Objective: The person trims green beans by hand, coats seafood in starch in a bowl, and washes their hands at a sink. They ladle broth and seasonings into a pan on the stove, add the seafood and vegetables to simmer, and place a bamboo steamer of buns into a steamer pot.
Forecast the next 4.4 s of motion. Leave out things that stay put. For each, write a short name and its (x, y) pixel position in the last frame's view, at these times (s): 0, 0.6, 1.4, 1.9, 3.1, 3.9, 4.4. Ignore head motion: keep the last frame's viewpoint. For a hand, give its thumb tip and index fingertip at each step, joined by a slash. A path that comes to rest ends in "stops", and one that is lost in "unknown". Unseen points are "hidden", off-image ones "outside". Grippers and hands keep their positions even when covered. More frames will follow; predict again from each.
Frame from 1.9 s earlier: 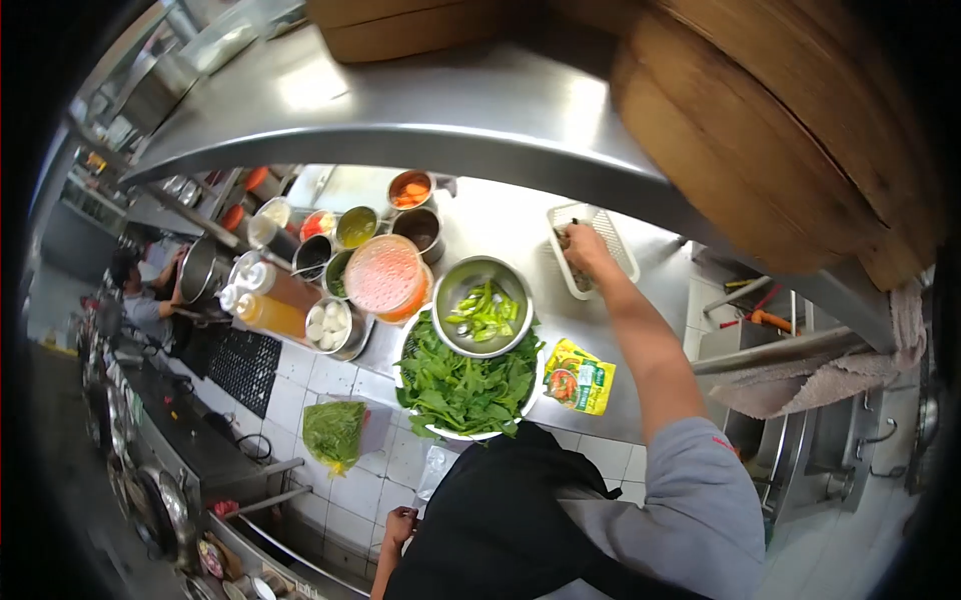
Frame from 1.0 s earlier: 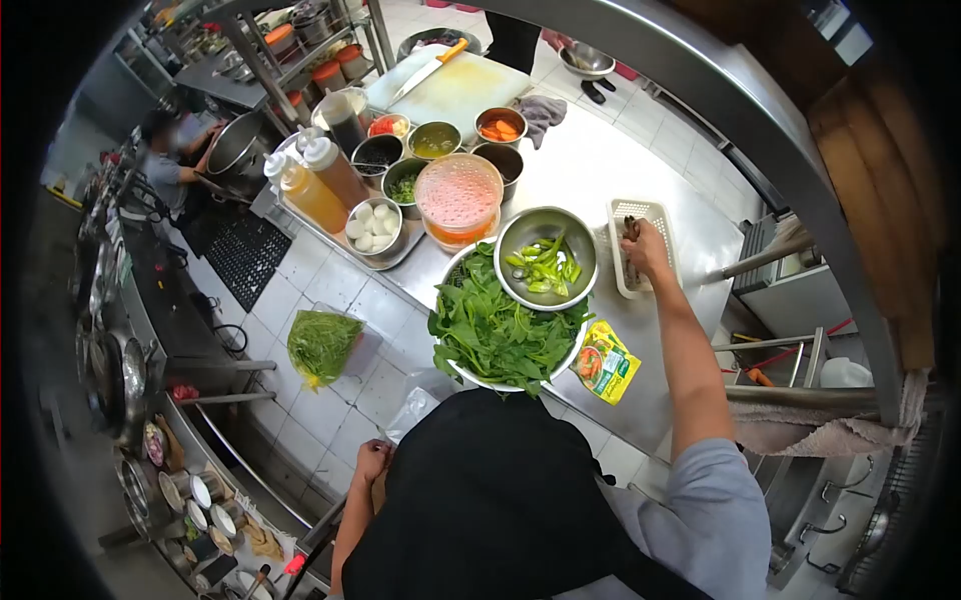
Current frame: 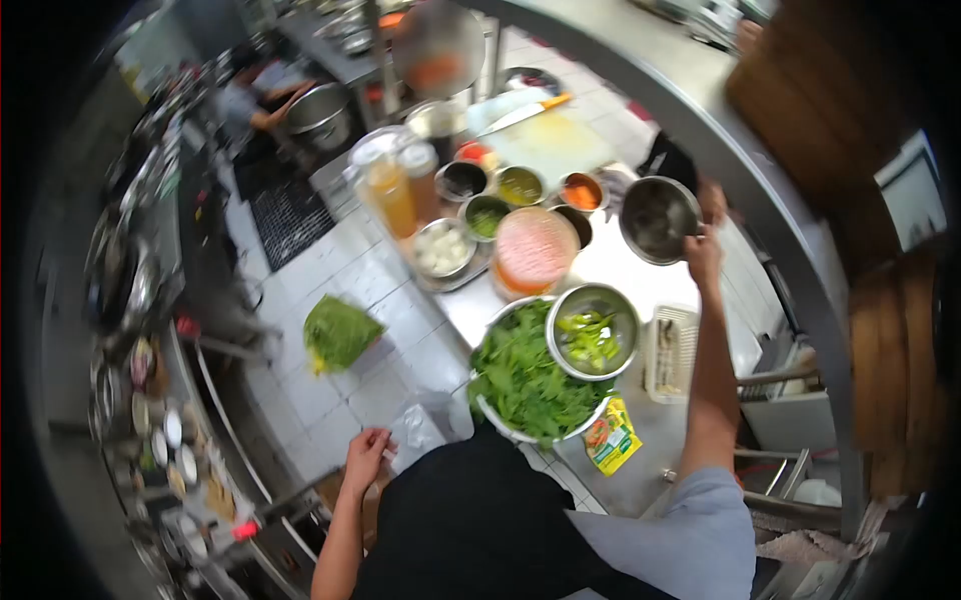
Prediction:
steel mixing bowl: (659, 219) (303, 532) (263, 574) (253, 594) (191, 530) (185, 528) (174, 505)
bunch of raw shrimp: (665, 228) (294, 536) (271, 569) (268, 588) (192, 531) (192, 527) (179, 507)
left hand: (386, 432)/(390, 438) (298, 550)/(289, 529) (278, 592)/(269, 581) outside (198, 550)/(189, 536) (201, 547)/(195, 542) (186, 524)/(180, 519)
right hand: (691, 236)/(696, 229) (299, 515)/(289, 502) (188, 491)/(186, 487) (190, 459)/(191, 456) (172, 531)/(168, 531) (185, 470)/(188, 468) (146, 504)/(144, 504)

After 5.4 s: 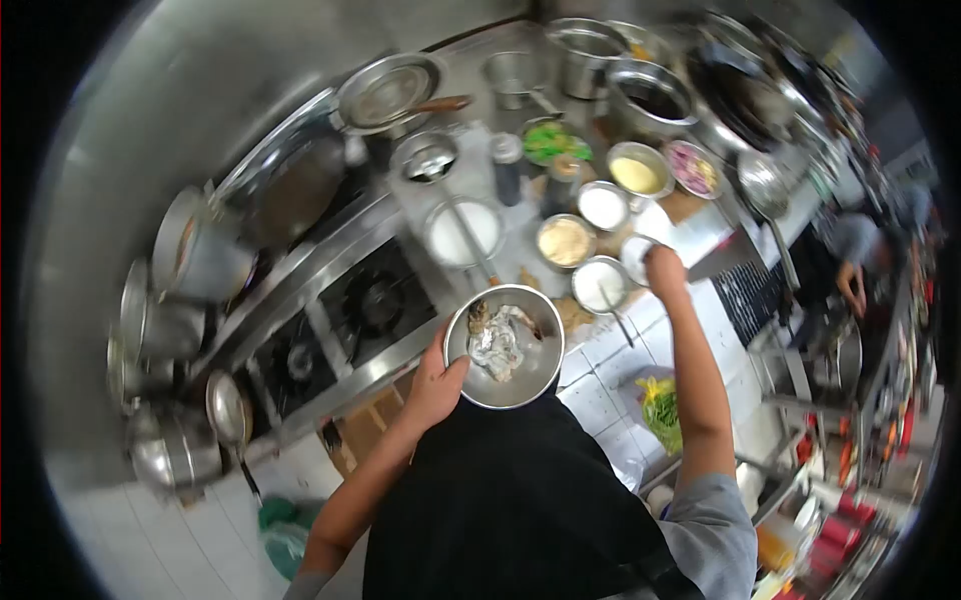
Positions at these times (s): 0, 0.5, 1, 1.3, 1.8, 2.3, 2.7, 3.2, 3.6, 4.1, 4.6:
steel mixing bowl: (505, 346) (468, 331) (510, 398) (541, 443) (543, 461) (531, 457) (531, 458) (529, 457) (521, 457) (528, 459) (540, 479)
bunch of raw shrimp: (497, 339) (470, 328) (504, 394) (539, 439) (541, 457) (529, 453) (529, 454) (528, 454) (517, 453) (527, 455) (540, 473)
left hand: (461, 359)/(461, 319) (429, 347)/(432, 315) (469, 394)/(481, 364) (356, 472)/(356, 464) (339, 559)/(335, 558) (350, 571)/(348, 572) (351, 568)/(348, 569) (352, 574)/(349, 575) (355, 579)/(353, 580) (351, 574)/(350, 576) (353, 544)/(351, 546)
right hand: (646, 258)/(647, 261) (588, 283)/(585, 274) (561, 407)/(574, 397) (578, 457)/(575, 457) (580, 468)/(578, 470) (568, 459)/(567, 460) (568, 461)/(567, 460) (565, 460)/(563, 459) (556, 459)/(555, 456) (564, 462)/(564, 460) (575, 483)/(575, 480)

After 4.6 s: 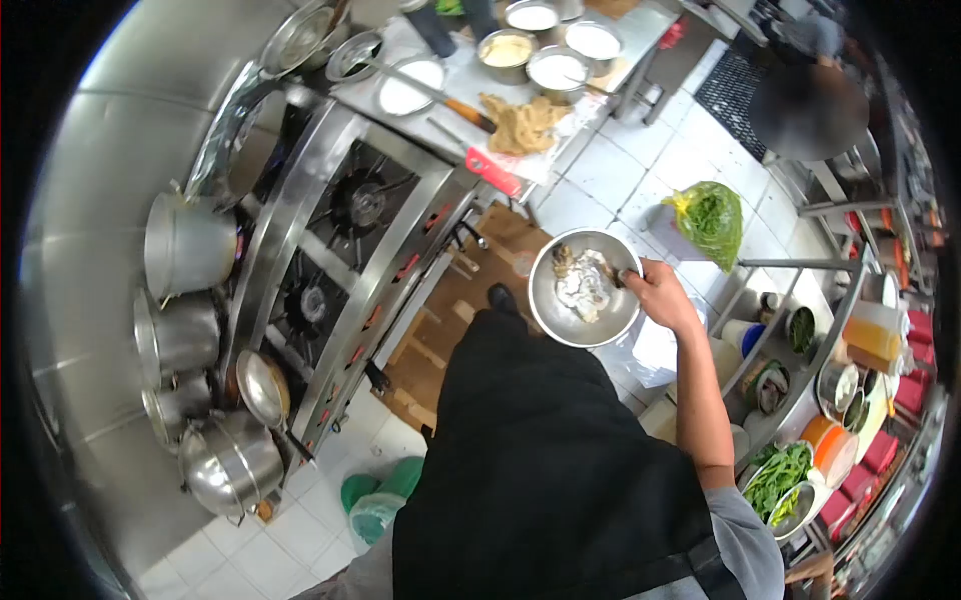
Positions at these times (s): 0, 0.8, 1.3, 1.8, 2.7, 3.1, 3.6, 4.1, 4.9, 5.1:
steel mixing bowl: (586, 288) (591, 247) (661, 270) (700, 283) (744, 273) (723, 247) (757, 231) (760, 238) (770, 213) (774, 215)
bunch of raw shrimp: (583, 280) (587, 241) (644, 264) (690, 283) (736, 259) (713, 229) (763, 220) (736, 228) (775, 206) (751, 197)
left hand: (418, 473)/(418, 477) (547, 242)/(567, 209) (623, 257)/(643, 230) (669, 272)/(685, 246) (742, 240)/(746, 237) (725, 204)/(721, 213) (758, 185)/(755, 196) (765, 194)/(760, 203) (770, 165)/(766, 179) (772, 166)/(767, 179)
right hand: (627, 275)/(627, 278) (619, 260)/(628, 239) (644, 288)/(658, 273) (688, 307)/(703, 294) (723, 268)/(737, 258) (693, 220)/(703, 218) (770, 237)/(775, 225) (739, 236)/(749, 246) (789, 215)/(799, 212) (755, 204)/(762, 190)

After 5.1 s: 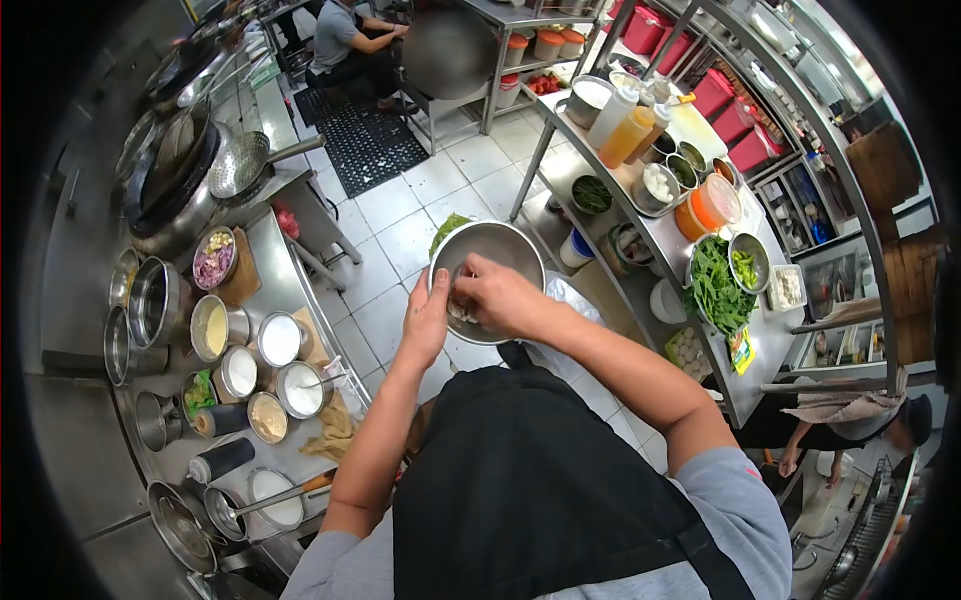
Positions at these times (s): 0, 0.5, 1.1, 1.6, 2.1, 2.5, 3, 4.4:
steel mixing bowl: (486, 280) (481, 284) (495, 230) (515, 171) (497, 171) (524, 130) (555, 98) hidden
bunch of raw shrimp: (464, 306) (455, 311) (484, 250) (509, 188) (505, 181) (543, 127) (653, 38) (617, 93)
left hand: (441, 269)/(450, 263) (435, 273)/(449, 273) (456, 213)/(462, 221) (481, 154)/(481, 166) (461, 152)/(468, 171) (490, 111)/(499, 129) (526, 81)/(526, 95) (671, 82)/(666, 84)
right hand: (471, 303)/(461, 292) (465, 328)/(462, 315) (493, 260)/(488, 252) (519, 207)/(508, 203) (515, 200)/(500, 192) (550, 139)/(547, 133) (656, 33)/(656, 33) (619, 104)/(615, 97)

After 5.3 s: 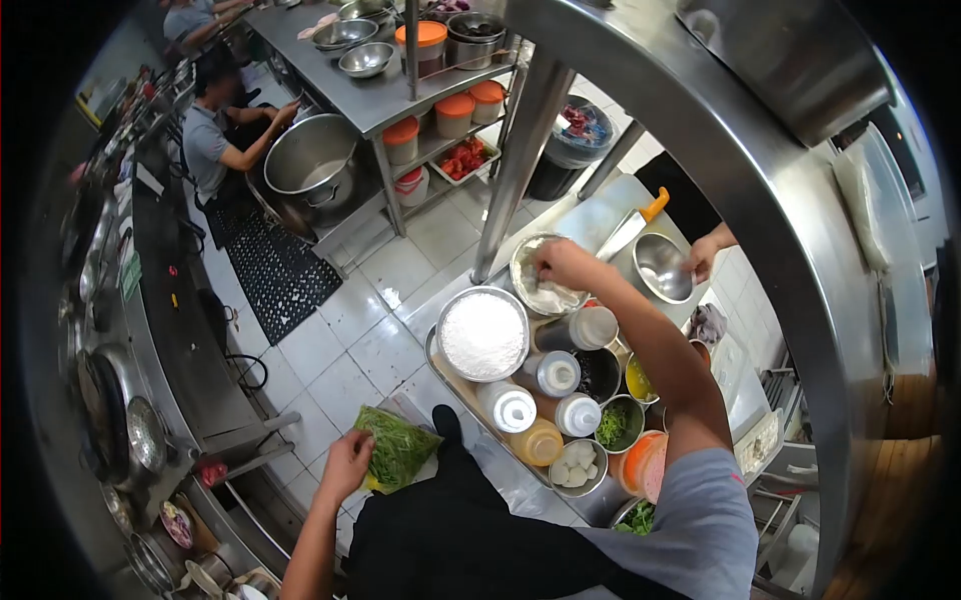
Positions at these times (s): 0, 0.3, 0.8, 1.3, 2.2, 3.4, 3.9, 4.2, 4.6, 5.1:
left hand: (370, 440)/(370, 433) (379, 464)/(376, 456) (369, 468)/(363, 460) unknown
right hand: (544, 274)/(543, 267) (554, 279)/(554, 269) (560, 300)/(551, 298) (560, 271)/(545, 263) (555, 279)/(545, 260) (573, 277)/(564, 270) (564, 272)/(557, 262) (570, 272)/(562, 265) (578, 264)/(564, 257) (537, 271)/(542, 256)

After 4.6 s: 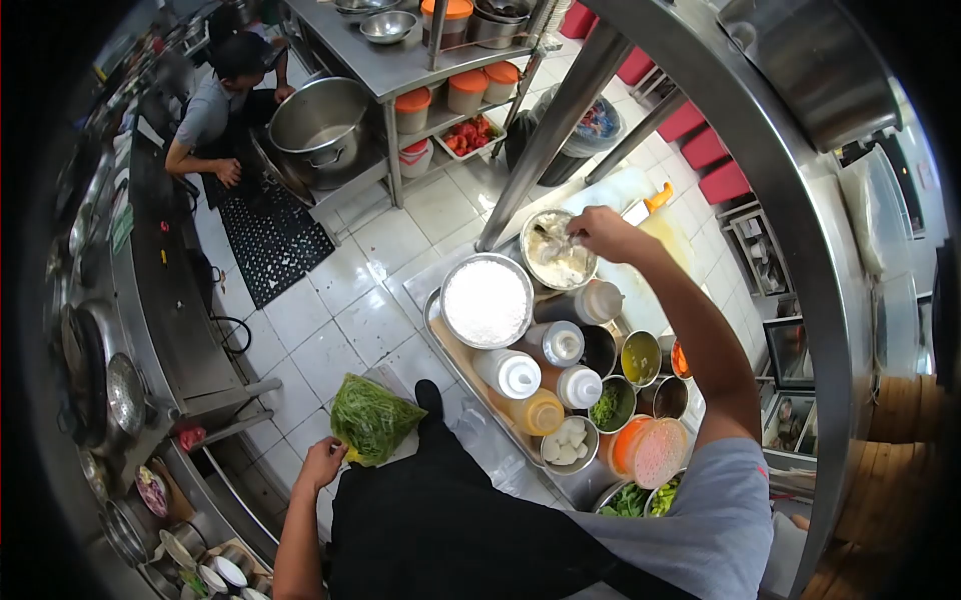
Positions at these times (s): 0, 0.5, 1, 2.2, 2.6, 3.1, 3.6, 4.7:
bunch of raw shrimp: (559, 242) (545, 246) (550, 249) (597, 233) (555, 217) (185, 501) (166, 566) (189, 593)
left hand: (343, 446)/(338, 445) (341, 454)/(336, 454) (342, 457)/(337, 458) (323, 493)/(323, 495) (325, 550)/(324, 546) (351, 598)/(349, 592) outside (455, 596)/(465, 589)
right hand: (586, 242)/(572, 234) (542, 246)/(547, 233) (550, 250)/(545, 238) (614, 224)/(608, 210) (593, 215)/(589, 202) (177, 503)/(159, 488) (160, 558)/(153, 556) (189, 593)/(191, 591)

